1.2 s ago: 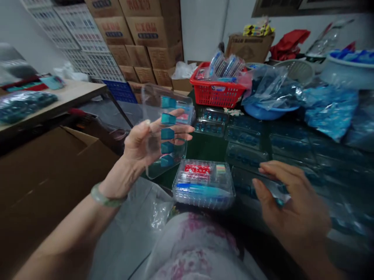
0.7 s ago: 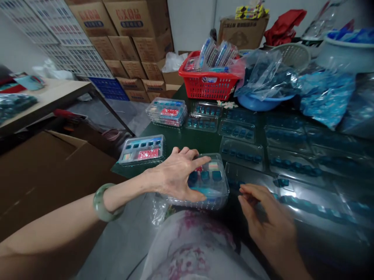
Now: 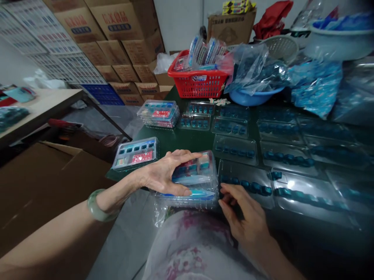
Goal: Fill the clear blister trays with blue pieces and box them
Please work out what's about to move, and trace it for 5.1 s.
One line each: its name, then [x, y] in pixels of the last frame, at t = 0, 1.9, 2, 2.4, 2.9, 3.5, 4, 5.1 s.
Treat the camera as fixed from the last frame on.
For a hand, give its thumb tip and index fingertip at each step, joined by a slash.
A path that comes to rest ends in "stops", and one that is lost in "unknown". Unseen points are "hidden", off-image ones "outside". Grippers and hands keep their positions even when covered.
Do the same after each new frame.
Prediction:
clear blister lid with blue pieces: [190, 174] [124, 108] [121, 98] [118, 117] [110, 117] [137, 151] [131, 150] [131, 150]
clear blister tray with pen and red item: [190, 184] [125, 112] [123, 103] [118, 121] [109, 122] [138, 157] [133, 156] [133, 156]
left hand: [190, 196]/[204, 155] [126, 127]/[108, 96] [123, 113]/[107, 89] [117, 114]/[115, 109] [70, 118]/[73, 112] [116, 145]/[117, 146] [118, 141]/[113, 134] [201, 184]/[211, 152]
right hand: [227, 204]/[222, 187] [164, 163]/[168, 137] [135, 161]/[145, 125] [118, 141]/[113, 107] [120, 121]/[109, 96] [143, 138]/[144, 137] [183, 125]/[179, 122] [256, 207]/[251, 208]

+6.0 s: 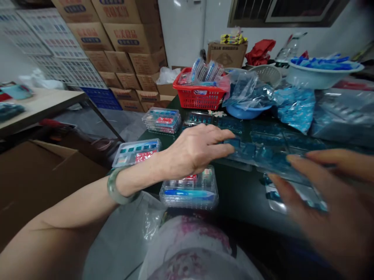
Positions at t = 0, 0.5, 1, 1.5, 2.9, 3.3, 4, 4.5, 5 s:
clear blister lid with blue pieces: [262, 156] [206, 170] [201, 138] [164, 150] [198, 182] [198, 180] stops
clear blister tray with pen and red item: [189, 188] [189, 188] [189, 188] [189, 188] [189, 188] [196, 189] [195, 188] [195, 188] [197, 184]
left hand: [218, 158]/[238, 158] [175, 163]/[183, 150] [169, 128]/[166, 101] [134, 134]/[173, 128] [196, 205]/[212, 170] [197, 204]/[213, 168] [195, 202]/[212, 168] [196, 202]/[211, 168] [194, 196]/[210, 164]

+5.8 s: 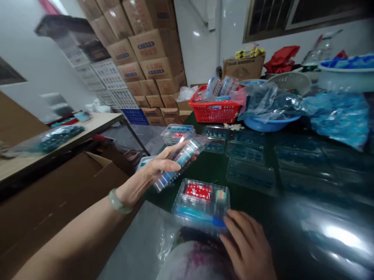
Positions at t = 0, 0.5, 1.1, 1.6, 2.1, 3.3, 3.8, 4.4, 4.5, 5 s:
clear blister lid with blue pieces: [181, 159] [149, 160] [156, 166] [153, 162] stops
clear blister tray with pen and red item: [182, 164] [149, 165] [157, 172] [154, 168] stops
clear blister lid with blue pieces: [251, 176] [251, 176] [251, 176] [251, 176] [251, 176] [245, 168] [209, 161] [217, 166] [235, 179] [245, 210]
clear blister tray with pen and red item: [202, 204] [202, 204] [202, 204] [206, 204] [235, 211] [237, 214] stops
left hand: [178, 167]/[193, 144] [152, 172]/[161, 147] [156, 184]/[167, 156] [191, 225]/[202, 203] [222, 223]/[231, 197] [229, 175]/[229, 167] [198, 162]/[207, 150] [217, 158]/[236, 149] [251, 193]/[257, 163] [260, 255]/[267, 202]
right hand: [227, 234]/[225, 220] [226, 238]/[224, 220] [225, 236]/[223, 218] [235, 238]/[230, 221] [294, 244]/[288, 225] [269, 183]/[267, 188] [229, 198]/[232, 209] [289, 242]/[285, 229] [293, 247]/[289, 234] [284, 252]/[277, 238]

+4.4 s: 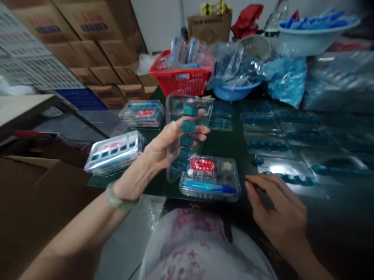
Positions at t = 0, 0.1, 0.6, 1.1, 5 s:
clear blister lid with blue pieces: [187, 138] [206, 146] [218, 173] [218, 170] [108, 149]
clear blister tray with pen and red item: [210, 177] [210, 177] [210, 177] [215, 179] [111, 155]
clear blister lid with blue pieces: [182, 121] [182, 121] [182, 121] [182, 121] [184, 131]
left hand: [179, 124]/[204, 115] [219, 154]/[225, 126] [231, 204]/[235, 162] [226, 192]/[236, 156] [197, 138]/[195, 139]
right hand: [251, 187]/[248, 179] [254, 190]/[251, 182] [248, 196]/[243, 188] [244, 196]/[242, 183] [234, 201]/[229, 187]

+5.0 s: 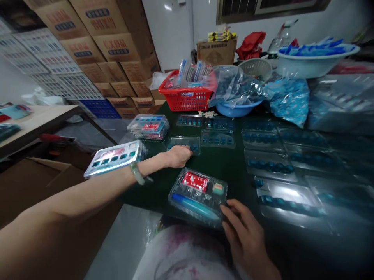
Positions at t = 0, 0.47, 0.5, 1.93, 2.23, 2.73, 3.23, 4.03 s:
clear blister tray with pen and red item: [198, 194] [206, 197] [206, 196] [224, 188] [219, 180] [195, 155] [137, 166] [179, 137]
small striped eraser: [218, 188] [218, 188] [218, 188] [238, 178] [248, 171] [222, 147] [167, 161] hidden
left hand: [195, 153]/[193, 154] [198, 225]/[221, 182] [198, 224]/[220, 182] [213, 207]/[235, 176] [212, 197]/[216, 150] [188, 171]/[191, 148] unknown
right hand: [228, 225]/[223, 208] [224, 224]/[224, 204] [224, 224]/[225, 203] [245, 198]/[241, 185] [251, 194]/[249, 181] [224, 168]/[221, 158] [167, 176]/[160, 175] [210, 196]/[203, 193]

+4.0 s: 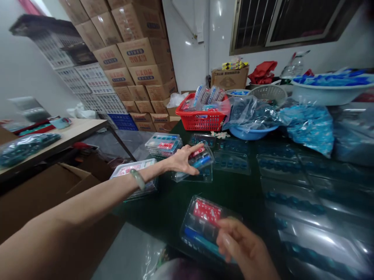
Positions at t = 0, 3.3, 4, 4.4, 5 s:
clear blister lid with blue pieces: [196, 173] [202, 172] [188, 172] stops
clear blister tray with pen and red item: [194, 160] [204, 166] [189, 167] stops
small striped eraser: hidden [228, 179] [205, 194] stops
right hand: [226, 235]/[218, 228] [226, 162]/[223, 171] [202, 161]/[205, 163] [204, 163]/[207, 164] [210, 157]/[210, 159]

